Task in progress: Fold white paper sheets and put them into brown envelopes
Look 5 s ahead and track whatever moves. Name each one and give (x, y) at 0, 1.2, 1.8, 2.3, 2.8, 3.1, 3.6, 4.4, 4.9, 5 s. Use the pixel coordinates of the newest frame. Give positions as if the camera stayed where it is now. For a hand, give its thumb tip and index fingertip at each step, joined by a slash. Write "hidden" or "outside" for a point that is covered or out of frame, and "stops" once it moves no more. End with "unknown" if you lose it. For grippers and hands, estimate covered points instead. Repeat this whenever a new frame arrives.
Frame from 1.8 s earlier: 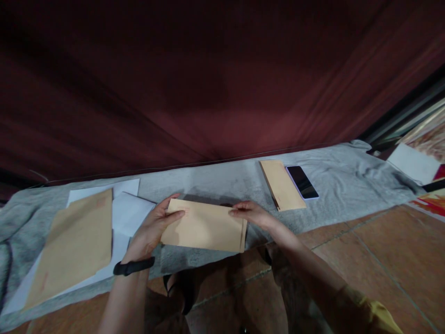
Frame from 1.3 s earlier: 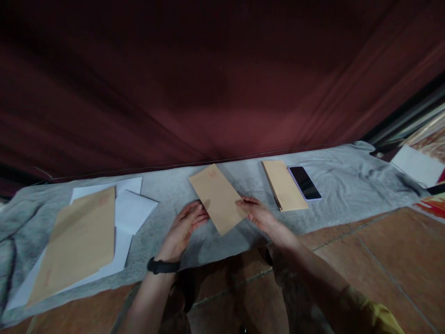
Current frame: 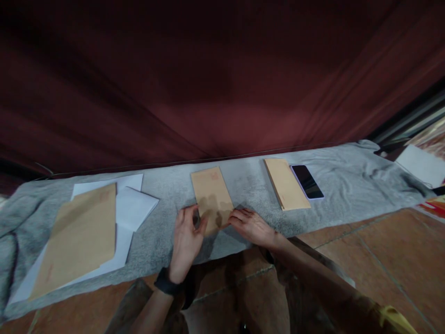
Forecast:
left hand: (209, 219)/(203, 209) (207, 229)/(209, 231) (207, 227)/(207, 231) (206, 227)/(205, 233) (203, 230)/(209, 224) (232, 241)/(233, 221) (236, 246)/(229, 223) (228, 249)/(223, 225) (230, 252)/(213, 227) (229, 253)/(212, 228)
right hand: (234, 225)/(229, 226) (233, 219)/(234, 218) (232, 218)/(235, 218) (234, 216)/(236, 217) (234, 216)/(235, 215) (234, 216)/(235, 215) (233, 215)/(230, 213) (223, 252)/(221, 223) (229, 248)/(225, 221) (232, 246)/(228, 219)

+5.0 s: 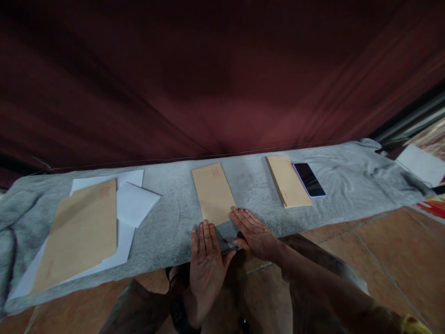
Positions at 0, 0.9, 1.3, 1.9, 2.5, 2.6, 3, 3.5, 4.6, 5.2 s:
brown envelope: (214, 193) (213, 193) (215, 193) (216, 192) (206, 200) (206, 199) (199, 199) (206, 191) (289, 180) (289, 182)
left hand: (232, 249)/(214, 224) (208, 222)/(201, 210) (213, 223)/(206, 215) (218, 220)/(208, 209) (209, 206)/(205, 200) (208, 204)/(205, 199) (195, 201)/(191, 194) (195, 196)/(203, 193) (212, 205)/(215, 199) (210, 207)/(212, 200)
right hand: (234, 242)/(230, 216) (237, 226)/(231, 208) (234, 217)/(231, 199) (231, 214)/(229, 204) (235, 216)/(231, 212) (236, 215)/(232, 213) (249, 202)/(245, 190) (243, 212)/(231, 202) (298, 198)/(302, 200) unknown

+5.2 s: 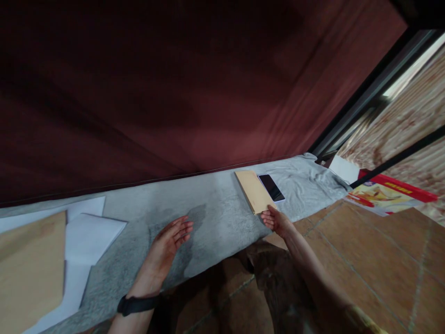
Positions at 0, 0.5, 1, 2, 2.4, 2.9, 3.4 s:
stack of folded white papers: (91, 238) (91, 238) (91, 238) (92, 238) (97, 233) (95, 231) (110, 237)
stack of brown envelopes: (29, 271) (29, 271) (29, 271) (29, 271) (29, 271) outside outside
left hand: (185, 224)/(187, 218) (167, 226)/(169, 222) (114, 244)/(81, 242) (75, 257)/(63, 256) (32, 287)/outside (8, 296)/outside outside

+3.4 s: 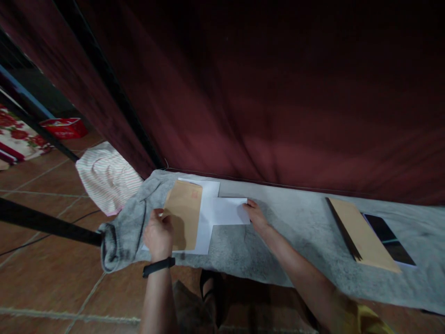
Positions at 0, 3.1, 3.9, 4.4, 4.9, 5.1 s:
white paper sheet: (207, 225) (257, 204) (300, 239) (295, 231) stops
stack of folded white papers: (229, 211) (235, 244) (245, 223) (187, 213) stops
right hand: (243, 205)/(240, 204) (277, 197)/(274, 198) (316, 229)/(312, 225) (313, 228)/(312, 225) unknown

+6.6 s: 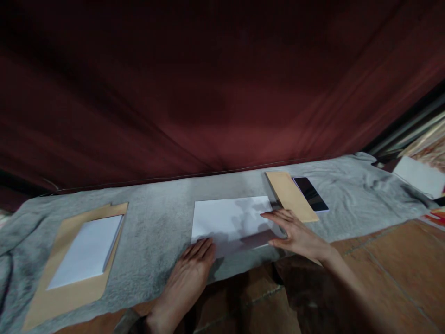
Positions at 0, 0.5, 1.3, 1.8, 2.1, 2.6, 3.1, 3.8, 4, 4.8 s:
white paper sheet: (233, 225) (223, 223) (232, 207) (237, 224) (236, 226) (238, 227) (233, 227) stops
left hand: (203, 261)/(217, 247) (177, 235)/(195, 221) (218, 260)/(229, 238) (204, 253)/(213, 253) (202, 247)/(206, 251) (209, 236)/(209, 240) (204, 234)/(204, 239) (205, 232)/(203, 237) (205, 232)/(202, 236) (206, 230)/(201, 233)
right hand: (270, 244)/(261, 219) (266, 265)/(246, 237) (242, 249)/(236, 247) (272, 259)/(253, 232) (285, 265)/(261, 240) (265, 244)/(258, 239) (258, 220)/(257, 227) (256, 214)/(257, 218) (256, 213)/(256, 213) (256, 215)/(251, 209)

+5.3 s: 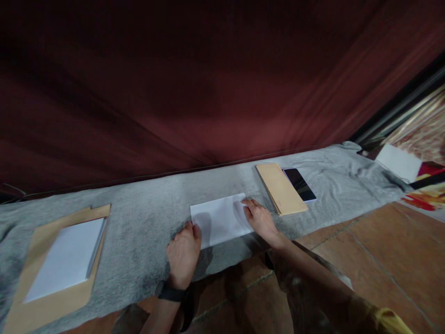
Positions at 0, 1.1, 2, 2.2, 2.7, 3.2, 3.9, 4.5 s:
left hand: (195, 229)/(191, 231) (195, 228)/(191, 231) (195, 228)/(192, 231) (195, 228)/(192, 231) (195, 229)/(192, 231) (210, 229)/(211, 211) (238, 230)/(234, 212) (240, 231)/(235, 214)
right hand: (247, 209)/(242, 203) (246, 209)/(242, 203) (245, 210)/(242, 204) (246, 212)/(237, 202) (243, 217)/(232, 207) stops

